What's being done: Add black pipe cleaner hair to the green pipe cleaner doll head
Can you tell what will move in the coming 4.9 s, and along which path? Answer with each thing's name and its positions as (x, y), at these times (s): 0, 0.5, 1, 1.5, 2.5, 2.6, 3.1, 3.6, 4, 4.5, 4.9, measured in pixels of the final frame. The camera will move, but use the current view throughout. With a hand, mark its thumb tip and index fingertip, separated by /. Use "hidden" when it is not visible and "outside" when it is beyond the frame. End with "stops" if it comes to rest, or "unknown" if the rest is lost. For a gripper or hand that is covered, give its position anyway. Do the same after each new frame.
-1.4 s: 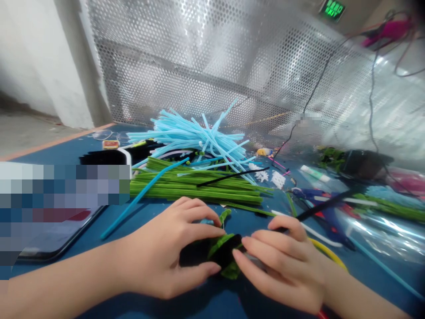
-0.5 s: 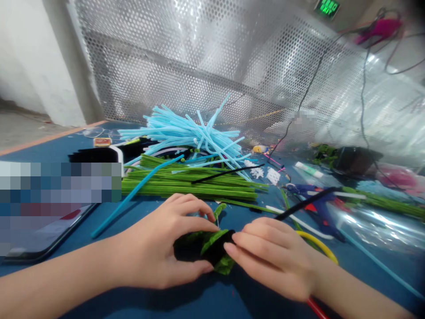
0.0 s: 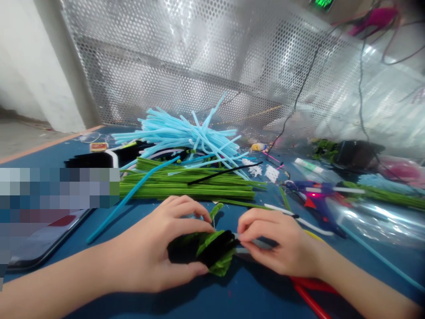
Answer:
green and blue pipe cleaner doll: (206, 247) (206, 247) (207, 248) (189, 249) (195, 257) (196, 255) stops
black pipe cleaner: (224, 242) (224, 243) (223, 241) (208, 243) (211, 241) (213, 240) (214, 237) (214, 237) (213, 237) (217, 234) (215, 234)
left hand: (202, 266)/(216, 239) (202, 266)/(215, 237) (202, 269)/(214, 231) (172, 267)/(197, 233) (182, 274)/(218, 256) (184, 272)/(221, 256) (188, 265)/(219, 253) (182, 263)/(217, 253) (184, 263)/(218, 251) (180, 259)/(218, 252) (183, 259)/(216, 249)
right hand: (245, 240)/(242, 248) (242, 235)/(246, 243) (236, 237)/(243, 245) (224, 238)/(225, 242) (221, 240)/(223, 246) (223, 239)/(223, 243) (225, 238)/(227, 243) (225, 236)/(225, 241) (222, 238)/(222, 248) (235, 230)/(228, 228) (234, 232)/(226, 235)

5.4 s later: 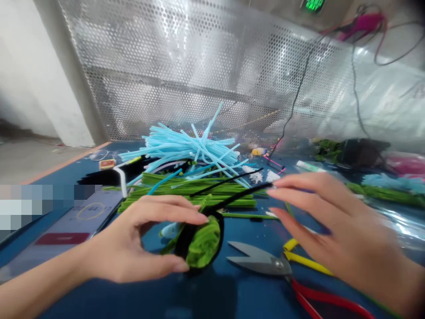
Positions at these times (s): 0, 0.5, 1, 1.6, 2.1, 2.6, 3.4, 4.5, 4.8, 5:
green and blue pipe cleaner doll: (195, 241) (191, 232) (193, 245) (187, 272) (186, 273) (188, 270) (191, 271) (172, 230) (171, 234) (175, 232)
black pipe cleaner: (212, 211) (205, 204) (210, 219) (209, 256) (206, 260) (207, 258) (208, 256) (198, 214) (198, 217) (200, 220)
scissors with red and yellow handles: (282, 267) (284, 266) (298, 254) (287, 254) stops
left hand: (184, 264)/(203, 222) (181, 246)/(199, 210) (181, 266)/(206, 231) (174, 298)/(208, 273) (173, 299)/(209, 274) (177, 294)/(210, 274) (179, 292)/(211, 269) (153, 267)/(177, 204) (156, 273)/(178, 203) (158, 274)/(184, 205)
right hand: (283, 212)/(272, 201) (320, 298)/(299, 257) (317, 264)/(308, 253) (233, 250)/(215, 246) (235, 260)/(221, 269) (232, 267)/(217, 263) (229, 262)/(216, 260) (229, 217)/(210, 224) (237, 210)/(217, 218) (233, 220)/(211, 226)

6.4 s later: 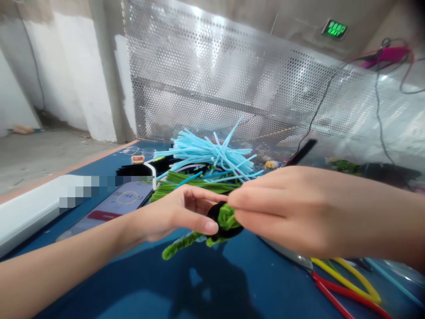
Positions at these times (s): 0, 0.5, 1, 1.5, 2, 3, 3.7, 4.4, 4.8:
green and blue pipe cleaner doll: (218, 222) (218, 222) (211, 231) (206, 237) (208, 239) (220, 241) (222, 247) (215, 257) (216, 259)
black pipe cleaner: (228, 233) (222, 225) (217, 212) (216, 215) (215, 219) (228, 244) (230, 247) (223, 260) (225, 261)
left hand: (219, 237)/(234, 205) (218, 229)/(230, 208) (219, 231)/(232, 203) (220, 236)/(227, 221) (219, 240)/(233, 217) (221, 265)/(244, 220) (224, 280)/(244, 224) (217, 286)/(240, 252) (217, 279)/(241, 254)
right hand: (241, 217)/(252, 234) (242, 229)/(254, 239) (233, 223)/(260, 242) (232, 260)/(267, 277) (224, 236)/(257, 240) (245, 239)/(234, 243) (246, 240)/(242, 239) (245, 270)/(232, 266) (255, 271)/(238, 263)

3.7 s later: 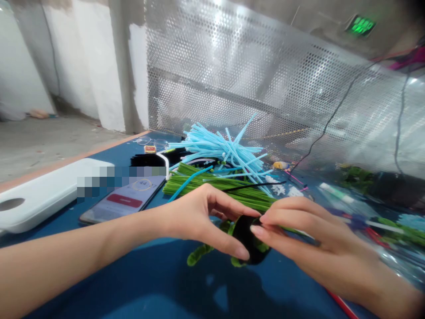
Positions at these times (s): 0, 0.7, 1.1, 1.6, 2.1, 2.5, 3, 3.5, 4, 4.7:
green and blue pipe cleaner doll: (239, 237) (228, 247) (228, 249) (236, 252) (233, 243) (234, 249) (230, 248) (233, 248) stops
black pipe cleaner: (249, 237) (236, 251) (237, 252) (242, 252) (243, 247) stops
left hand: (242, 267)/(260, 218) (230, 274)/(252, 245) (230, 268)/(253, 247) (232, 265)/(255, 247) (232, 258)/(246, 267) (224, 252)/(231, 271) (216, 252)/(231, 269) (221, 257)/(235, 267) (220, 256)/(235, 266) (225, 260)/(237, 266)
right hand: (266, 232)/(262, 231) (259, 261)/(245, 257) (267, 264)/(249, 255) (268, 261)/(253, 253) (265, 264)/(251, 254) (264, 261)/(251, 254) (258, 249)/(259, 257) (266, 256)/(253, 254) (268, 258)/(257, 259) (262, 272)/(254, 277)

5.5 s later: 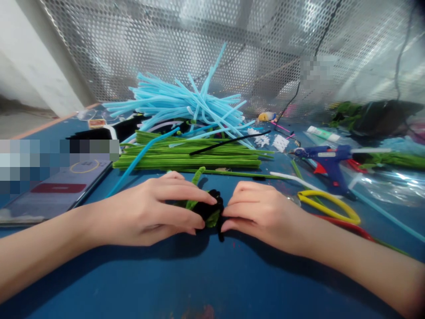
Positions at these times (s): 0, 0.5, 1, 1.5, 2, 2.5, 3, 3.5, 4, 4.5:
left hand: (189, 223)/(204, 226) (191, 226)/(204, 228) (191, 226)/(204, 229) (191, 224)/(205, 228) (192, 225)/(205, 230) (190, 225)/(203, 231) (190, 225)/(203, 230) (189, 224)/(206, 227) (181, 224)/(204, 230) (181, 219)/(202, 227)
right hand: (221, 228)/(223, 223) (227, 220)/(219, 213) (229, 215)/(221, 214) (225, 213)/(223, 213) (218, 224)/(219, 222) (210, 237)/(218, 224) (211, 222)/(218, 218) (223, 221)/(215, 211) (216, 219)/(218, 205) (217, 199)/(216, 202)

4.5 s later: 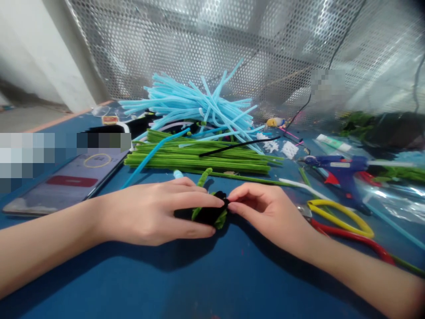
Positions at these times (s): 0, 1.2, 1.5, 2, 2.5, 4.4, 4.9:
green and blue pipe cleaner doll: (207, 213) (222, 184) (190, 181) (183, 195) (182, 192) (176, 171) (178, 166)
black pipe cleaner: (214, 211) (244, 186) (202, 140) (203, 162) (200, 158) (201, 141) (208, 145)
left hand: (191, 222)/(211, 232) (184, 216)/(239, 195) (155, 148)/(178, 144) (167, 158)/(180, 157) (175, 151)/(187, 147) (177, 135)/(195, 140) (177, 144)/(202, 142)
right hand: (227, 203)/(226, 206) (270, 192)/(254, 151) (248, 157)/(230, 108) (230, 170)/(229, 171) (227, 166)/(214, 161) unknown

